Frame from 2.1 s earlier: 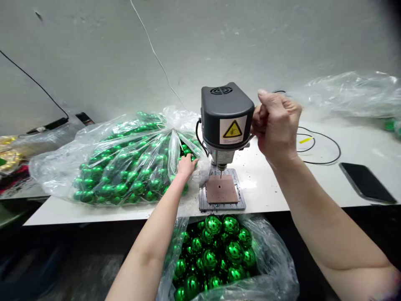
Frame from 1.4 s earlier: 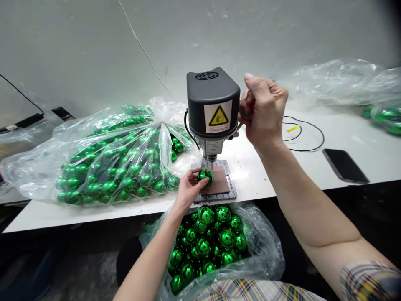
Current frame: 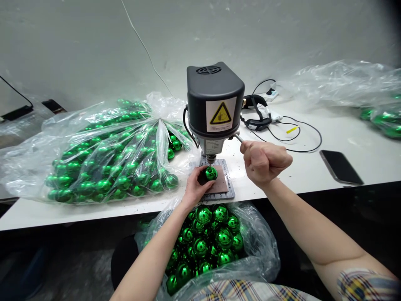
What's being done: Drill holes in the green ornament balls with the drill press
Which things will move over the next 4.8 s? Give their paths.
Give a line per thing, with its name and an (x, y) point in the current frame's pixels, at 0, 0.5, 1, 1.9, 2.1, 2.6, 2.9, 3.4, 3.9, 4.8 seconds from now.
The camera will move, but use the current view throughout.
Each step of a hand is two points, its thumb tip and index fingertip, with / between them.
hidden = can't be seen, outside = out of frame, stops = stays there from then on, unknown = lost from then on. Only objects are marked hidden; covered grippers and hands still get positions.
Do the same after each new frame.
drill press feed lever: (246, 145) (246, 115) (245, 116) (247, 117) (246, 116) (247, 120) (245, 133) (245, 146) (247, 117) (246, 116)
shiny green ornament ball: (211, 174) (203, 184) hidden hidden hidden hidden hidden hidden hidden hidden
shiny green ornament ball: hidden hidden (169, 146) (201, 171) (206, 173) (211, 174) (211, 174) (211, 175) (199, 180) hidden
left hand: (214, 181)/(209, 167) (209, 194)/(202, 182) (177, 153)/(177, 150) (207, 171)/(201, 163) (211, 175)/(204, 166) (215, 180)/(209, 167) (215, 181)/(208, 167) (215, 181)/(208, 167) (206, 189)/(199, 177) (179, 154)/(185, 156)
right hand: (246, 153)/(259, 169) (253, 67)/(256, 107) (252, 71)/(251, 106) (258, 61)/(256, 105) (263, 55)/(256, 105) (259, 64)/(258, 107) (261, 100)/(259, 138) (247, 153)/(258, 170) (253, 72)/(256, 109) (253, 72)/(254, 106)

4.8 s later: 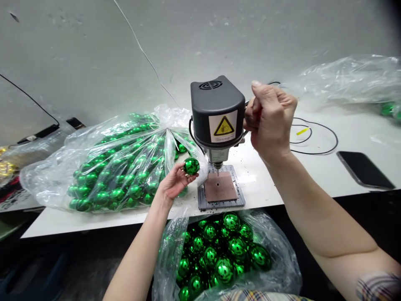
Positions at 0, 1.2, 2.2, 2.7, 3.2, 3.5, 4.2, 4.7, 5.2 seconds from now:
drill press feed lever: (249, 124) (252, 140) (251, 138) (248, 122) (248, 122) (250, 125) stops
shiny green ornament ball: (192, 166) (219, 181) (218, 181) hidden hidden hidden hidden hidden hidden
shiny green ornament ball: hidden hidden hidden (181, 151) (182, 156) (190, 173) (209, 174) (213, 178) (219, 181)
left hand: (187, 161)/(193, 163) (224, 188)/(217, 173) (224, 188)/(215, 175) (189, 162)/(191, 163) (188, 153)/(184, 150) (184, 166)/(188, 168) (210, 176)/(201, 173) (215, 180)/(210, 171) (224, 187)/(218, 173)
right hand: (254, 83)/(257, 114) (264, 108)/(265, 146) (258, 117)/(262, 148) (252, 81)/(258, 114) (251, 80)/(258, 112) (253, 80)/(259, 113) (256, 71)/(262, 112) (251, 72)/(257, 106) (267, 60)/(259, 109)

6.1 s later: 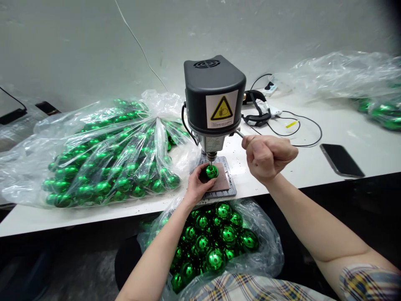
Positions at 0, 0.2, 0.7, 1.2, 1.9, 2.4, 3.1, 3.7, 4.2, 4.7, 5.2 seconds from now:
drill press feed lever: (247, 140) (247, 141) (247, 111) (245, 105) (244, 104) (244, 107) (243, 108) (243, 109) (249, 130) (247, 140) (249, 129)
shiny green ornament ball: hidden hidden hidden hidden (166, 138) (190, 169) (205, 171) (211, 172) stops
left hand: (216, 179)/(209, 164) (216, 179)/(209, 164) (213, 177)/(204, 169) (183, 164)/(186, 163) (170, 139)/(167, 132) (185, 164)/(187, 164) (209, 175)/(203, 165) (216, 179)/(208, 165) stops
right hand: (248, 142)/(264, 161) (245, 149)/(262, 165) (246, 61)/(255, 95) (242, 58)/(248, 87) (240, 54)/(248, 85) (241, 52)/(248, 85) (242, 48)/(249, 82) (242, 50)/(249, 84) (265, 104)/(261, 143) (250, 141)/(264, 160) (261, 106)/(262, 142)

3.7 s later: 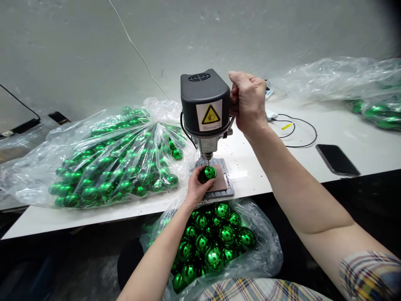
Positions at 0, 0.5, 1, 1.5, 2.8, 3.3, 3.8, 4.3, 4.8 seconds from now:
drill press feed lever: (233, 114) (235, 132) (236, 141) (236, 131) (234, 117) (234, 118) (234, 117) (235, 125) (237, 142)
shiny green ornament ball: hidden hidden hidden hidden (180, 161) (197, 170) (207, 172) stops
left hand: (214, 179)/(207, 166) (215, 179)/(207, 166) (215, 179)/(208, 166) (216, 178)/(208, 166) (176, 158)/(178, 158) (202, 172)/(195, 162) (212, 178)/(206, 166) stops
right hand: (228, 65)/(237, 93) (245, 110)/(246, 143) (238, 142)/(253, 159) (243, 112)/(247, 142) (232, 73)/(240, 99) (238, 58)/(241, 97) (241, 55)/(240, 98) (241, 89)/(245, 123) (236, 149)/(252, 164)

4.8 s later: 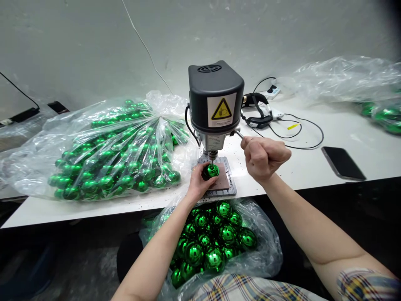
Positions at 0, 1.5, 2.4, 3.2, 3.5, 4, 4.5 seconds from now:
drill press feed lever: (246, 140) (243, 110) (245, 112) (249, 126) (248, 133) (248, 132) (246, 122)
right hand: (245, 148)/(260, 164) (245, 59)/(250, 94) (255, 48)/(253, 93) (265, 86)/(260, 131) (260, 122)/(258, 153) (257, 117)/(257, 147) unknown

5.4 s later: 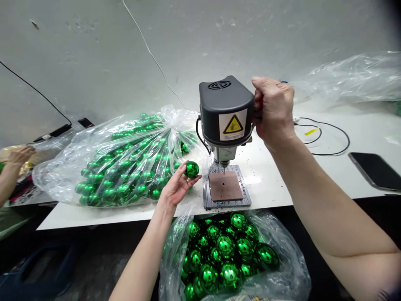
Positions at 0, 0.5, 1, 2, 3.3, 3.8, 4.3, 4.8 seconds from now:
drill press feed lever: (256, 118) (254, 120) (255, 121) (258, 151) (254, 119) (255, 123) stops
shiny green ornament ball: (191, 170) (216, 176) (224, 180) (224, 179) hidden hidden hidden hidden
shiny green ornament ball: hidden hidden hidden hidden (181, 140) (197, 173) (218, 175) (224, 179)
left hand: (186, 165)/(188, 163) (221, 179)/(213, 169) (228, 187)/(220, 174) (227, 188)/(220, 174) (190, 146)/(188, 144) (198, 171)/(194, 166) (220, 181)/(215, 169) (227, 186)/(220, 172)
right hand: (253, 74)/(259, 100) (252, 67)/(258, 97) (256, 67)/(260, 99) (258, 161)/(273, 177) (254, 82)/(264, 111) (257, 79)/(264, 109) (257, 74)/(264, 105) (262, 74)/(265, 107)

